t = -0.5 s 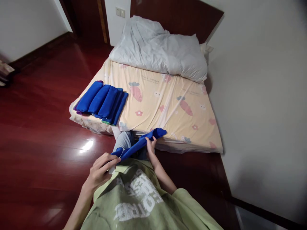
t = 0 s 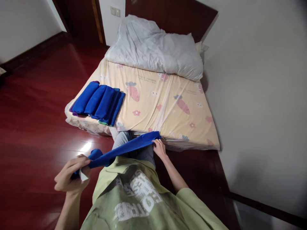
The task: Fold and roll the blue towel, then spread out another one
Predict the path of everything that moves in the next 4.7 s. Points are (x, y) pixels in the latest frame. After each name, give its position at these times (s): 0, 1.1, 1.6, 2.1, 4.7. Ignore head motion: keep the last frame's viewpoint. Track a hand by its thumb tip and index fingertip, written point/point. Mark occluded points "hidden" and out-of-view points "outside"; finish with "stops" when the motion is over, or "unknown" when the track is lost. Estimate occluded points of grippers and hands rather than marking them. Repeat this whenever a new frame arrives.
blue towel: (122, 149) (163, 116) (165, 120) (165, 132) (151, 111)
left hand: (89, 161)/(88, 163) (109, 94)/(114, 94) (113, 95)/(116, 93) (117, 98)/(122, 100) (143, 97)/(142, 90)
right hand: (155, 145)/(151, 142) (219, 125)/(218, 123) (218, 134)/(216, 134) (221, 134)/(222, 135) (185, 110)/(188, 107)

